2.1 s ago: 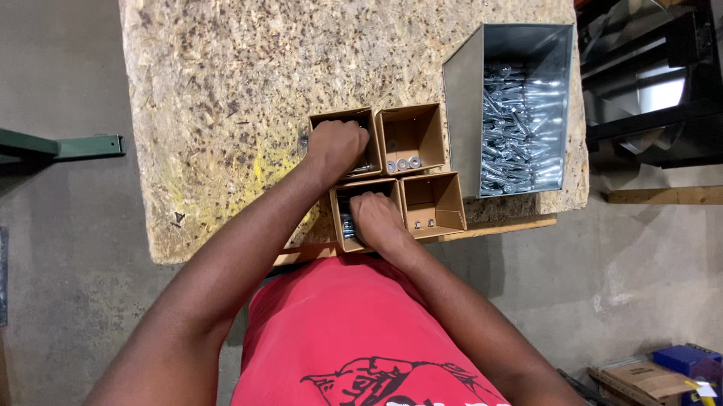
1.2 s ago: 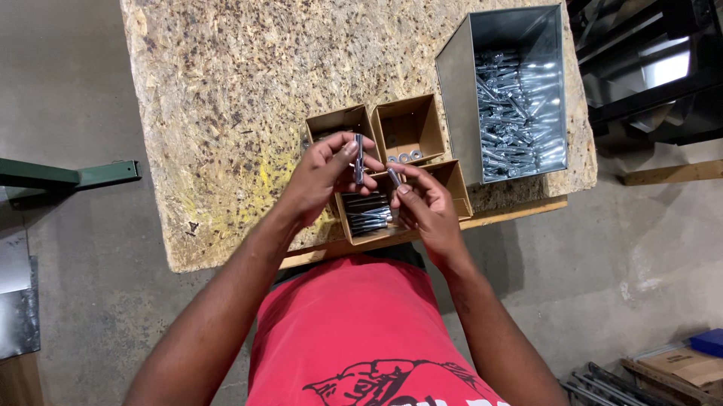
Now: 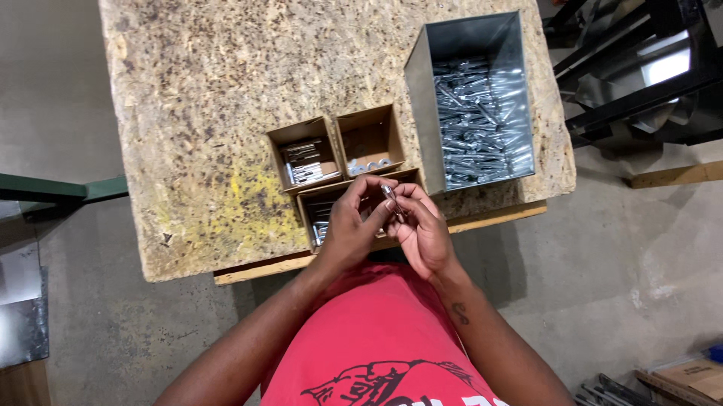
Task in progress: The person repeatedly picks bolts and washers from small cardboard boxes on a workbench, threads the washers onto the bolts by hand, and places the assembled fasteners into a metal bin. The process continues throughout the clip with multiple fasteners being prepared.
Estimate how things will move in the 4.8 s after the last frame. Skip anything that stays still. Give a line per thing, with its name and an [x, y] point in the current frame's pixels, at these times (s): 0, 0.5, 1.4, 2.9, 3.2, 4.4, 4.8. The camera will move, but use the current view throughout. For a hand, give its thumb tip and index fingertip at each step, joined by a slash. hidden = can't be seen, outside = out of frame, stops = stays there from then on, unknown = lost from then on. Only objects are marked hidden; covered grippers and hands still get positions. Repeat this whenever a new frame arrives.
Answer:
silver threaded bolt: [393, 202] [421, 193] [417, 192] [431, 190] [439, 187] [413, 200] [405, 201]
silver metal sleeve: [394, 204] [423, 195] [419, 194] [437, 196] [445, 193] [416, 199] [408, 200]
flat silver washer: hidden hidden hidden [429, 189] [437, 186] [406, 201] [397, 202]
small hex nut: hidden hidden hidden hidden [417, 189] [409, 198] [400, 198]
left hand: [394, 201]/[392, 183] [367, 153]/[369, 153] [380, 152]/[386, 154] [394, 212]/[395, 212] [418, 187]/[423, 184] [403, 192]/[410, 189] [396, 200]/[395, 192]
right hand: [401, 196]/[397, 192] [426, 192]/[422, 185] [421, 190]/[415, 185] [439, 192]/[431, 184] [448, 188]/[441, 182] [415, 196]/[410, 194] [407, 198]/[400, 195]

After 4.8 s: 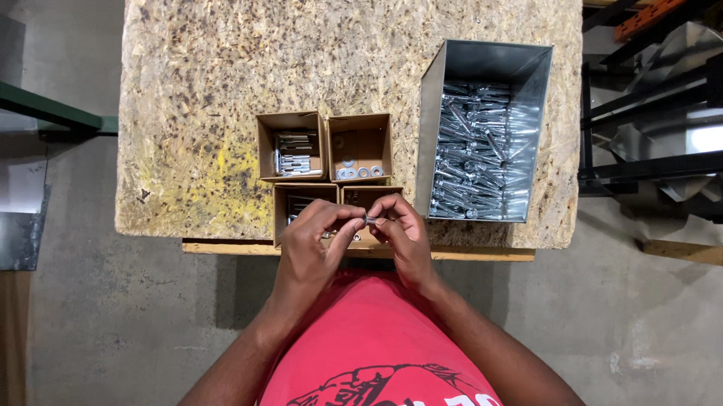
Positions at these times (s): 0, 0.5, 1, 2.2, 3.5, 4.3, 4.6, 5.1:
silver threaded bolt: [375, 221] [366, 211] [380, 221] [405, 223] [410, 229] hidden hidden hidden
silver metal sleeve: [378, 221] [370, 213] [383, 223] [409, 228] [413, 232] hidden hidden hidden
flat silver washer: [367, 220] [357, 210] [375, 218] [398, 218] [404, 227] hidden hidden hidden
small hex nut: [364, 220] [354, 211] hidden [396, 217] [406, 227] hidden hidden hidden
left hand: [359, 221]/[360, 212] [352, 206]/[350, 201] [367, 217]/[371, 216] [402, 223]/[424, 208] [407, 227]/[412, 223] [405, 256]/[413, 244] [336, 242]/[342, 222] [280, 229]/[277, 212]
right hand: [377, 219]/[373, 214] [369, 208]/[364, 202] [378, 216]/[373, 208] [410, 223]/[401, 212] [414, 228]/[405, 226] [451, 217]/[430, 231] [494, 156]/[484, 145] [472, 151]/[473, 135]

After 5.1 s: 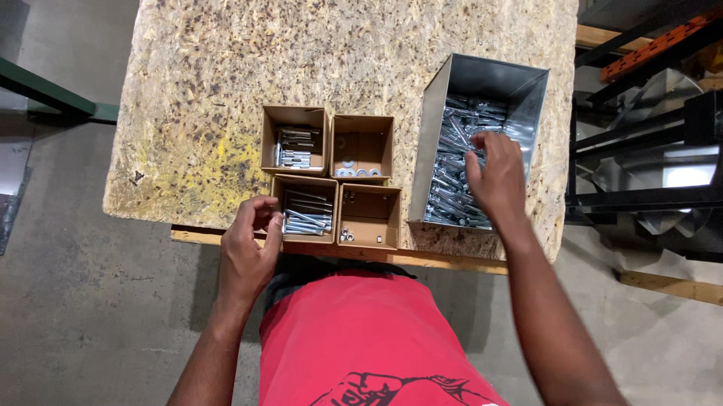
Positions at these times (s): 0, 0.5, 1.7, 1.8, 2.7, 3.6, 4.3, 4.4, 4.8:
silver threaded bolt: hidden hidden [353, 202] [355, 205] [350, 211] [350, 193] [353, 185] [358, 183] [365, 177]
silver metal sleeve: hidden hidden hidden hidden hidden [312, 142] [337, 151] [342, 150] [344, 140]
left hand: [276, 219]/[274, 200] [260, 209]/[261, 194] [303, 155]/[308, 156] [305, 157]/[308, 161] [304, 152]/[308, 153] [313, 138]/[327, 142] [345, 156]/[354, 158] [349, 157]/[358, 159] [350, 144]/[366, 144]
right hand: [467, 161]/[469, 145] [300, 237]/[289, 216] [354, 214]/[349, 202] [355, 215]/[349, 205] [351, 221]/[345, 210] [353, 198]/[342, 182] [358, 188]/[354, 167] [360, 185]/[357, 165] [367, 184]/[363, 160]

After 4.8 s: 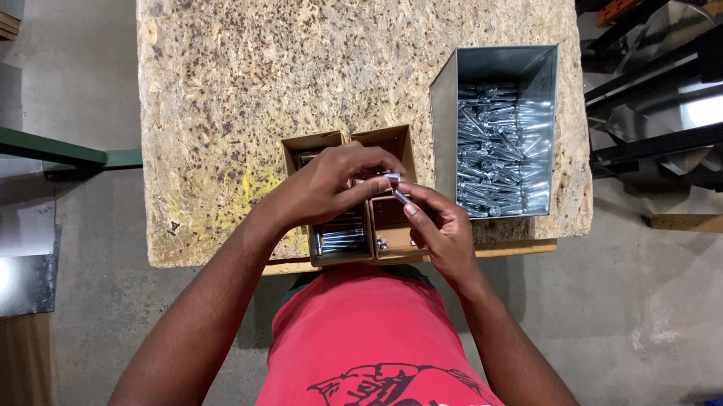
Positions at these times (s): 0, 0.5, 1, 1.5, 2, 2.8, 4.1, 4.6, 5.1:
silver threaded bolt: [403, 200] [406, 188] [419, 175] [425, 181] [434, 192] [452, 212] [503, 223] [508, 218] [506, 208]
silver metal sleeve: [385, 176] [392, 146] [398, 148] [426, 184] [435, 194] [453, 214] [504, 225] [509, 220] [507, 210]
left hand: [393, 181]/[405, 175] [384, 135]/[382, 113] [393, 138]/[387, 120] [423, 177]/[425, 161] [379, 145]/[377, 160] [327, 168]/[333, 160] [378, 160]/[375, 164] [373, 160]/[365, 168] [375, 171]/[367, 176]
right hand: [407, 206]/[398, 184] [409, 196]/[398, 172] [425, 187]/[419, 162] [436, 174]/[427, 171] [438, 186]/[438, 186] [455, 207]/[455, 207] [508, 219]/[505, 217] [512, 213]/[509, 212] [510, 205]/[507, 204]

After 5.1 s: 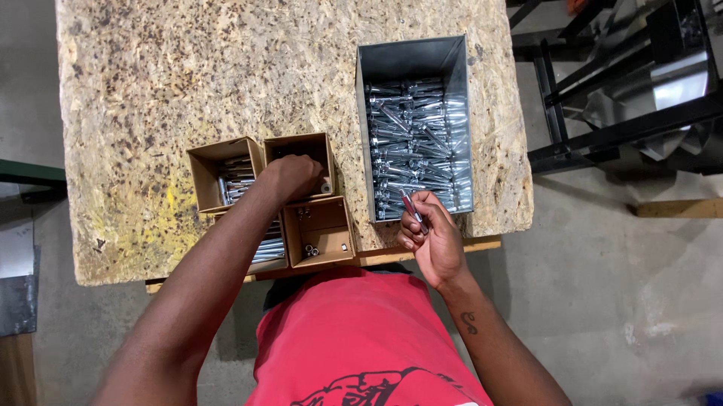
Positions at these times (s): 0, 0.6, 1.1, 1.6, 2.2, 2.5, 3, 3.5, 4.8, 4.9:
silver threaded bolt: [412, 209] [401, 208] [412, 207] [405, 212] [362, 238] [336, 244] [343, 244] [351, 248] [354, 236] [356, 233]
silver metal sleeve: [413, 211] [402, 210] [413, 209] [406, 214] [366, 242] [342, 249] [346, 254] [351, 261] [358, 245] [360, 242]
flat silver washer: hidden hidden hidden hidden [347, 231] [331, 244] [342, 242] [351, 246] [353, 234] [355, 229]
left hand: [310, 177]/[305, 182] [315, 172]/[318, 176] [310, 167]/[313, 173] [313, 178]/[320, 177] [342, 228]/[346, 216] [319, 235]/[330, 227] [331, 244]/[336, 244] [346, 237]/[342, 242] [321, 214]/[316, 218] [304, 211]/[312, 212]
right hand: [415, 205]/[415, 204] [402, 200]/[402, 200] [413, 202]/[412, 201] [405, 208]/[406, 207] [362, 231]/[362, 226] [341, 242]/[340, 237] [345, 245]/[344, 245] [358, 253]/[351, 251] [365, 244]/[358, 238] [366, 243]/[358, 231]

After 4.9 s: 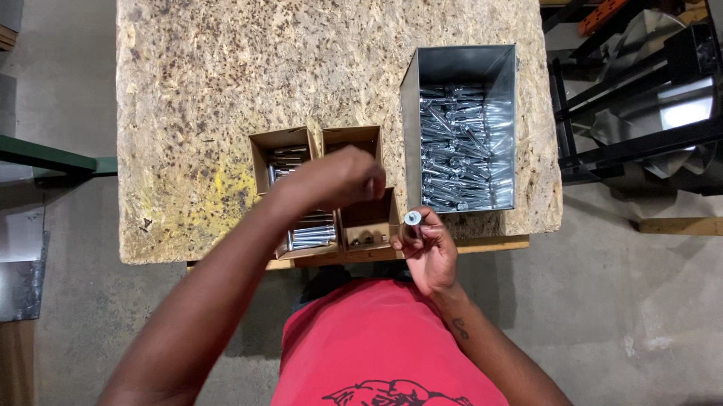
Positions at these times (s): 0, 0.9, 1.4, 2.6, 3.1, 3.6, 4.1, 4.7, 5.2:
silver threaded bolt: [413, 221] [463, 196] [463, 181] [477, 174] [474, 171] [471, 169] [465, 170] hidden hidden
silver metal sleeve: [417, 230] [466, 199] [467, 184] [481, 176] [478, 174] [475, 171] [469, 173] hidden hidden
flat silver washer: [412, 218] [459, 192] [459, 177] hidden hidden [467, 166] hidden hidden hidden
small hex nut: [372, 185] [465, 185] [465, 168] hidden hidden [470, 157] hidden hidden hidden
left hand: [372, 196]/[377, 199] [463, 182]/[464, 181] [457, 162]/[460, 162] [483, 153]/[512, 149] [470, 157]/[486, 156] [458, 151]/[471, 153] [465, 151]/[478, 147] [449, 173]/[458, 170] [460, 225]/[459, 222]
right hand: [424, 231]/[415, 219] [465, 208]/[455, 193] [464, 188]/[454, 178] [484, 174]/[469, 154] [477, 177]/[474, 173] [477, 170]/[460, 165] [465, 177]/[457, 171] [459, 187]/[447, 181] [448, 228]/[435, 224]

